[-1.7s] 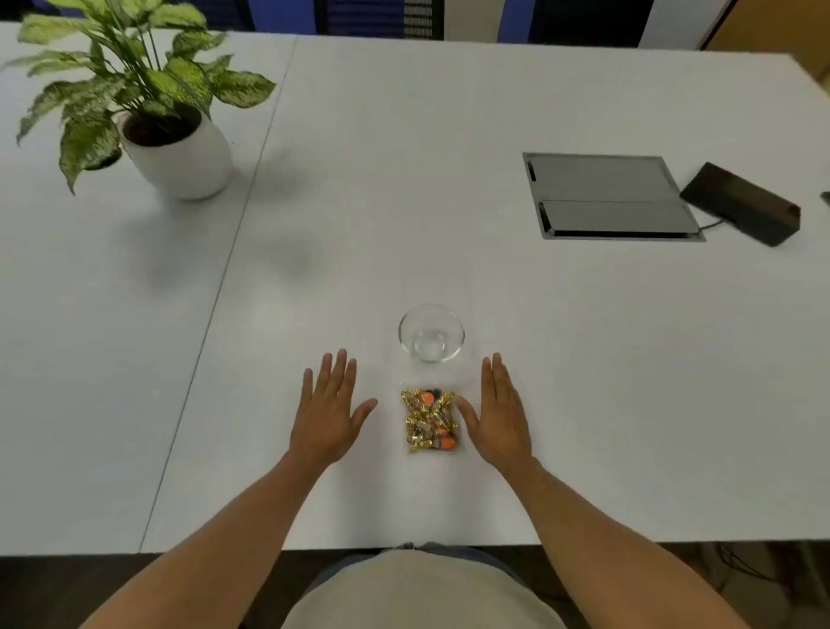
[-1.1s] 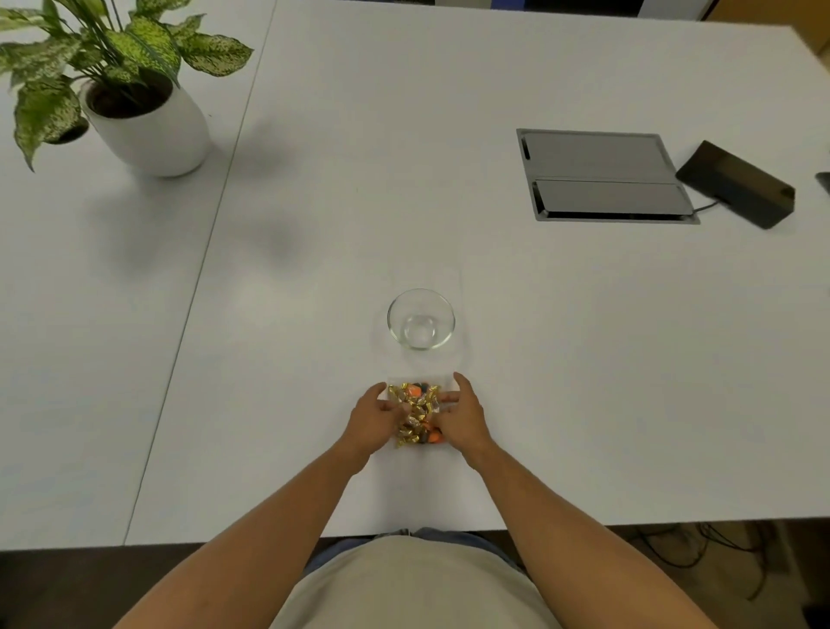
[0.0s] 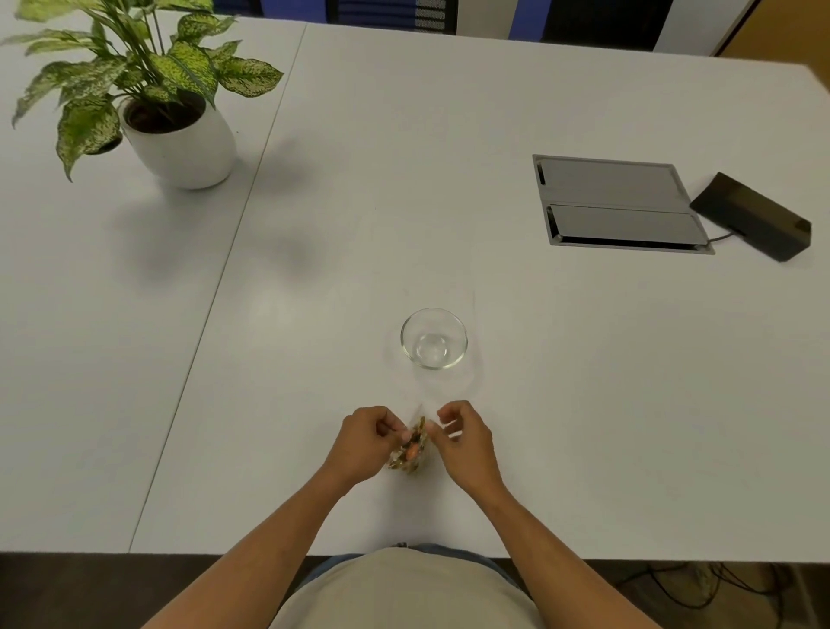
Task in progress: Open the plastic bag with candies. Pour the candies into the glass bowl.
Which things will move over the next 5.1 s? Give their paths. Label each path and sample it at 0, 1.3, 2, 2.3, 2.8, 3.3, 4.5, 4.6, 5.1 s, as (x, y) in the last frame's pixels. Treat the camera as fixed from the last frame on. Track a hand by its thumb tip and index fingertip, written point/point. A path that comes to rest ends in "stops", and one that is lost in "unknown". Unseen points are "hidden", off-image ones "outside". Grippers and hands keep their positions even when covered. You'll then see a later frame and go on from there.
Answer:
clear plastic zip bag: (411, 442) (418, 444) (409, 443) (419, 434) (470, 414) (475, 383) (449, 332) stops
gold and orange wrapped candies: (410, 447) (418, 444) (408, 441) (414, 433) (468, 414) (482, 394) (428, 355) stops
small glass bowl: (433, 338) (433, 338) (433, 338) (433, 338) (433, 338) (433, 338) (430, 354) stops
left hand: (407, 434)/(403, 438) (413, 453)/(414, 459) (386, 428)/(379, 436) (400, 422)/(395, 424) (450, 398)/(453, 393) (408, 352)/(397, 340) (406, 368)/(399, 349) (406, 367)/(399, 348) (408, 362)/(392, 347)
right hand: (430, 425)/(436, 418) (424, 438)/(418, 452) (434, 441)/(439, 454) (441, 429)/(443, 445) (465, 414)/(441, 407) (507, 390)/(492, 383) (459, 329)/(463, 315) (456, 328)/(461, 315) (462, 346)/(472, 321)

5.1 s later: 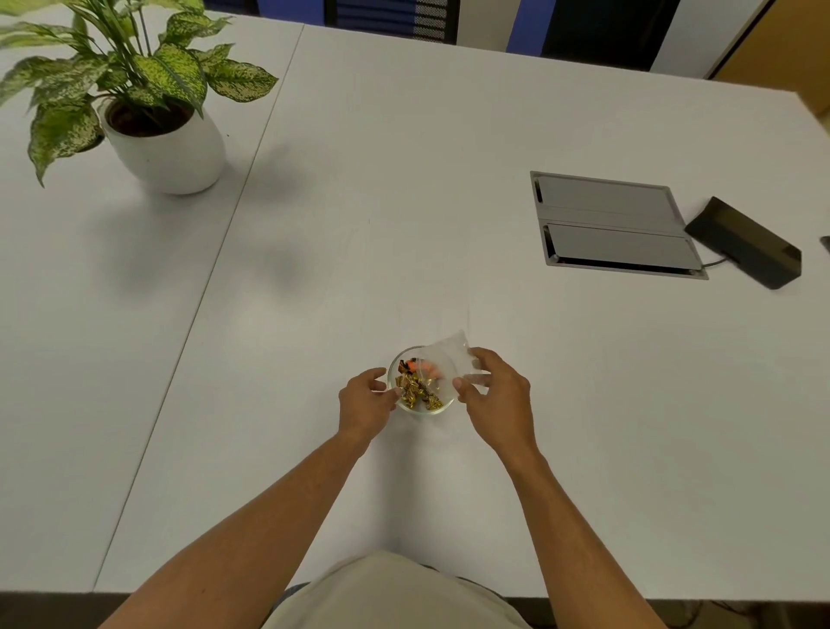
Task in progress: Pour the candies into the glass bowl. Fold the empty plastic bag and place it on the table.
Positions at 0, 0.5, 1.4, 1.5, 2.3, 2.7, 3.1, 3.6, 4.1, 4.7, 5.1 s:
clear plastic zip bag: (449, 363) (441, 385) (417, 435) (414, 441) (416, 452) (418, 452) (421, 472) (422, 482) (419, 481) (406, 486) (409, 485)
left hand: (400, 389)/(384, 371) (411, 395)/(400, 378) (389, 408)/(392, 407) (386, 402)/(386, 414) (386, 403)/(386, 423) (385, 396)/(386, 416) (411, 415)/(405, 432) (418, 439)/(410, 437) (395, 435)/(394, 445) (393, 439)/(394, 449) (401, 440)/(408, 445)
right hand: (457, 377)/(468, 350) (455, 405)/(466, 389) (467, 420)/(451, 426) (462, 423)/(446, 432) (462, 434)/(459, 429) (466, 434)/(458, 433) (447, 413)/(441, 417) (448, 415)/(439, 427) (455, 424)/(444, 435) (429, 442)/(424, 444) (430, 439)/(427, 442)

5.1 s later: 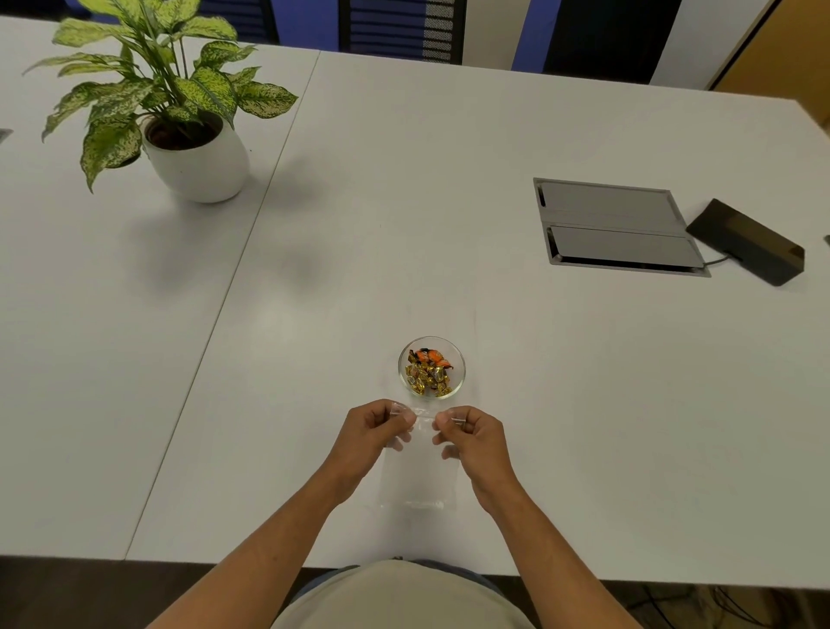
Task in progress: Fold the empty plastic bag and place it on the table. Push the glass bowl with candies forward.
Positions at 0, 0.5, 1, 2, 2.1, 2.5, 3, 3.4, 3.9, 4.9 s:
clear plastic zip bag: (418, 458) (415, 456) (417, 458) (425, 474) (425, 475) (423, 480) (417, 467) (422, 461) stops
gold and orange wrapped candies: (428, 371) (428, 371) (428, 371) (428, 371) (428, 371) (428, 371) (428, 371) (428, 371) (428, 371) (432, 279)
small glass bowl: (432, 367) (432, 367) (432, 367) (432, 367) (432, 367) (432, 367) (432, 367) (432, 367) (432, 367) (433, 279)
left hand: (411, 414)/(417, 418) (406, 410)/(410, 415) (413, 417)/(421, 419) (407, 425)/(420, 427) (404, 426)/(420, 429) (397, 431)/(419, 436) (399, 428)/(402, 429) (401, 426)/(404, 427) (397, 401)/(382, 388) (412, 286)/(406, 270)
right hand: (438, 415)/(435, 418) (427, 418)/(424, 415) (423, 419)/(419, 420) (429, 426)/(427, 425) (433, 426)/(426, 428) (444, 429)/(426, 431) (443, 431)/(439, 430) (451, 423)/(444, 421) (466, 411)/(476, 395) (457, 283)/(450, 274)

